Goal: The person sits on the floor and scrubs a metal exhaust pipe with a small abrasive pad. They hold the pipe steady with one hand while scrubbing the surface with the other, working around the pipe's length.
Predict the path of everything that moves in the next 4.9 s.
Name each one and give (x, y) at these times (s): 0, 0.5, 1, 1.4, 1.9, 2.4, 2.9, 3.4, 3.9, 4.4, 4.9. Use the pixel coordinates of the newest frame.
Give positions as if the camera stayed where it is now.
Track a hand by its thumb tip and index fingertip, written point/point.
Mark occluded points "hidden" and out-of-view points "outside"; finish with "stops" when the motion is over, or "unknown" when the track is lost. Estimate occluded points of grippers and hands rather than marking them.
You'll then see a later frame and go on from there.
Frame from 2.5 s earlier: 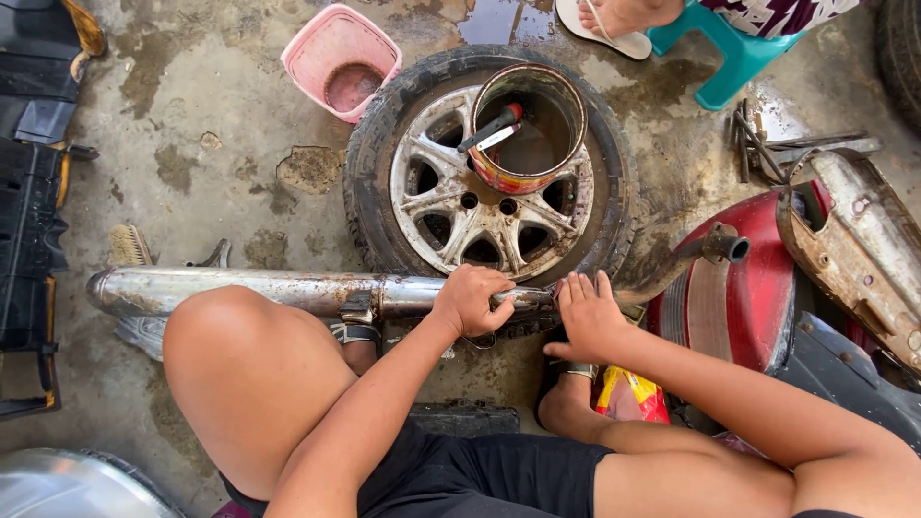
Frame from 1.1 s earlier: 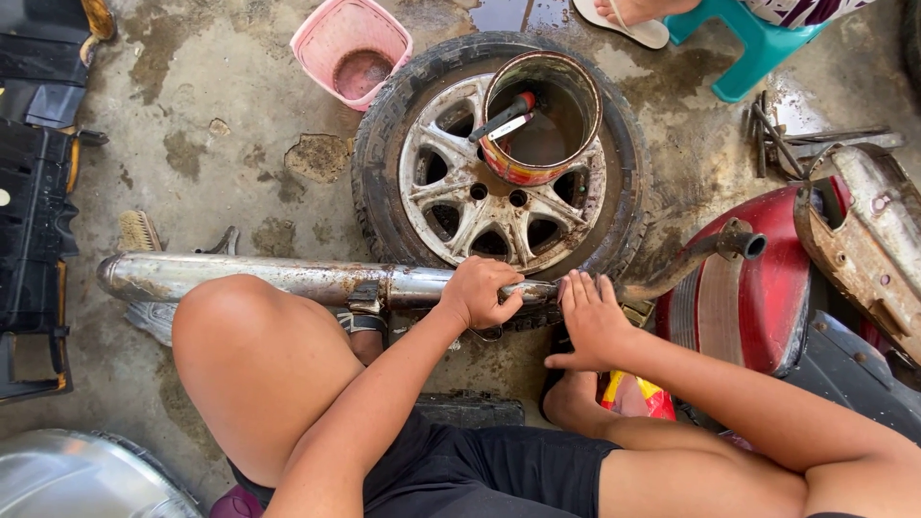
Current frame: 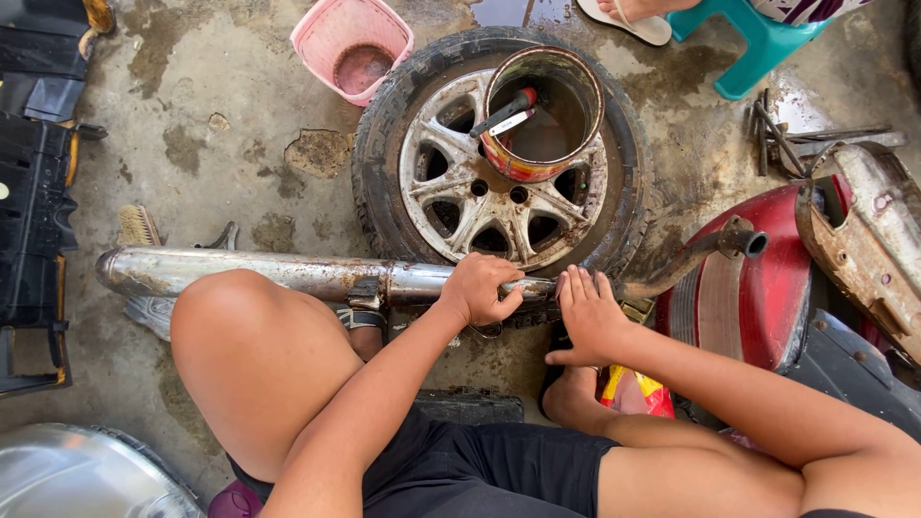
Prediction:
small reddish-brown abrasive pad: (561, 283) (570, 279) (573, 279) (571, 278) hidden hidden hidden (566, 283) (578, 249) (579, 276) (577, 279)
left hand: (521, 292)/(523, 280) (521, 291)/(523, 279) (521, 291)/(523, 280) (522, 293)/(523, 280) (521, 291)/(524, 279) (522, 293)/(523, 283) (525, 293)/(524, 282) (522, 293)/(523, 282) (523, 294)/(522, 284) (524, 283)/(519, 280) (522, 264)/(518, 273)
right hand: (546, 368)/(563, 277) (558, 355)/(573, 271) (566, 347)/(578, 270) (562, 335)/(578, 282) (551, 349)/(565, 282) (546, 358)/(564, 286) (544, 357)/(561, 283) (557, 367)/(563, 284) (575, 251)/(574, 263) (545, 343)/(566, 274) (544, 360)/(561, 281)

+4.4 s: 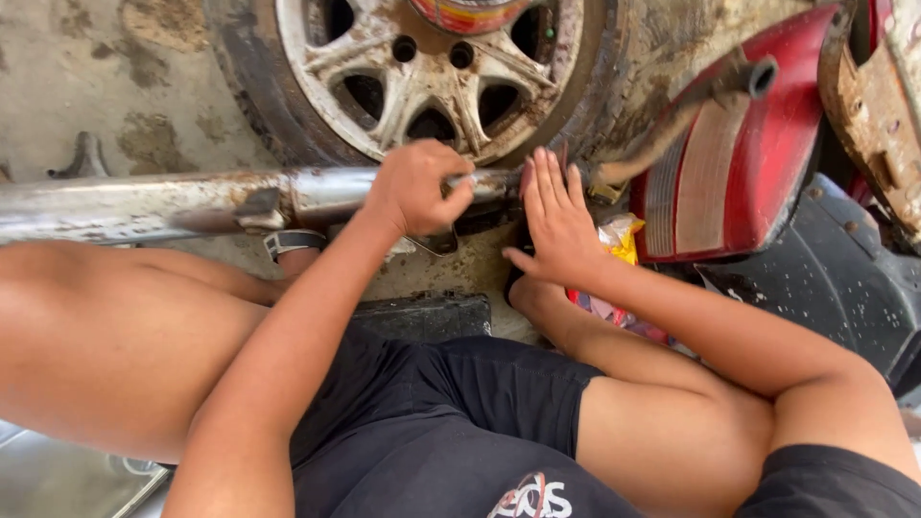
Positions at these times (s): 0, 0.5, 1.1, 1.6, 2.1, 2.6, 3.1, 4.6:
left hand: (475, 185)/(469, 179) (469, 162)/(466, 173) (470, 161)/(462, 171) (466, 151)/(464, 164) (462, 140)/(458, 161) (466, 144)/(455, 165) (465, 153)/(456, 173) (464, 150)/(455, 175)
right hand: (505, 252)/(527, 167) (505, 272)/(520, 176) (510, 252)/(531, 153) (522, 276)/(525, 170) (513, 278)/(525, 169) (518, 254)/(529, 147) (519, 243)/(525, 143) (498, 261)/(511, 158)

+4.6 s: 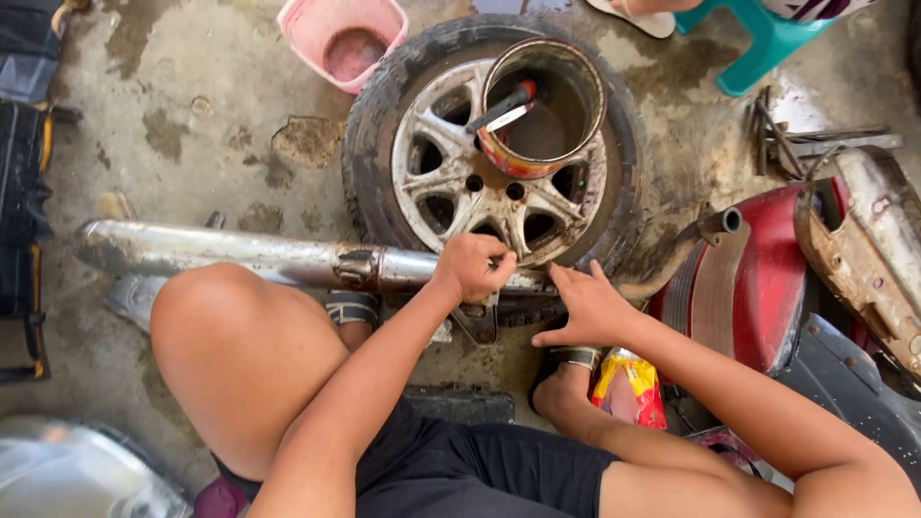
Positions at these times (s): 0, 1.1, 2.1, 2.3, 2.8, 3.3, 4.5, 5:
chrome exhaust pipe: (406, 270) (404, 268) (404, 269) (406, 267) (401, 263) (403, 263) (402, 250) (402, 260)
small reddish-brown abrasive pad: hidden (568, 276) (577, 269) (577, 260) (582, 254) (566, 275) (568, 286) (563, 305)
left hand: (513, 252)/(502, 271) (510, 242)/(499, 258) (503, 250)/(493, 268) (506, 243)/(496, 260) (508, 234)/(498, 251) (514, 238)/(502, 251) (508, 205)/(510, 215) (503, 233)/(502, 246)
right hand: (531, 346)/(548, 265) (538, 343)/(561, 269) (578, 232)/(569, 249) (566, 266)/(569, 251) (574, 280)/(581, 252) (501, 334)/(556, 270) (520, 347)/(565, 280) (507, 370)/(557, 299)

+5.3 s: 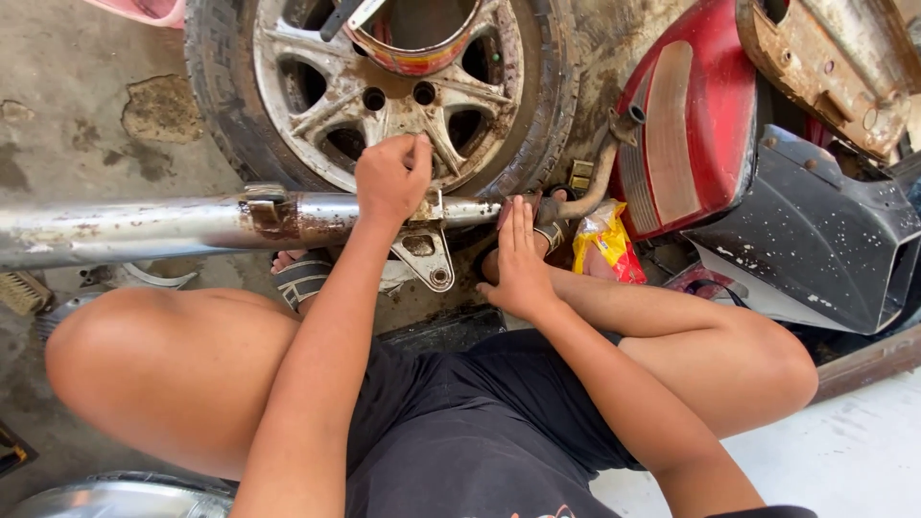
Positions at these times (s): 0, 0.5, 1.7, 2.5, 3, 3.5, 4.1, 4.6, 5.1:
chrome exhaust pipe: (328, 217) (325, 221) (324, 219) (316, 223) (321, 219) (303, 230) (324, 225) (321, 226) (330, 227)
small reddish-brown abrasive pad: (514, 210) (515, 187) (499, 138) (508, 153) stops
left hand: (425, 140)/(427, 161) (470, 230)/(447, 192) (449, 175)/(425, 178) (434, 20)/(424, 24) (547, 133)/(528, 167) (448, 212)/(452, 154) (447, 218)/(451, 167) (450, 223)/(450, 165) (473, 181)/(451, 163)
right hand: (482, 287)/(508, 207) (507, 219)/(509, 184) (458, 226)/(494, 128) (470, 226)/(502, 142) (475, 226)/(503, 157) (473, 237)/(499, 148) (496, 234)/(500, 148) (510, 221)/(501, 146) (517, 225)/(500, 149)

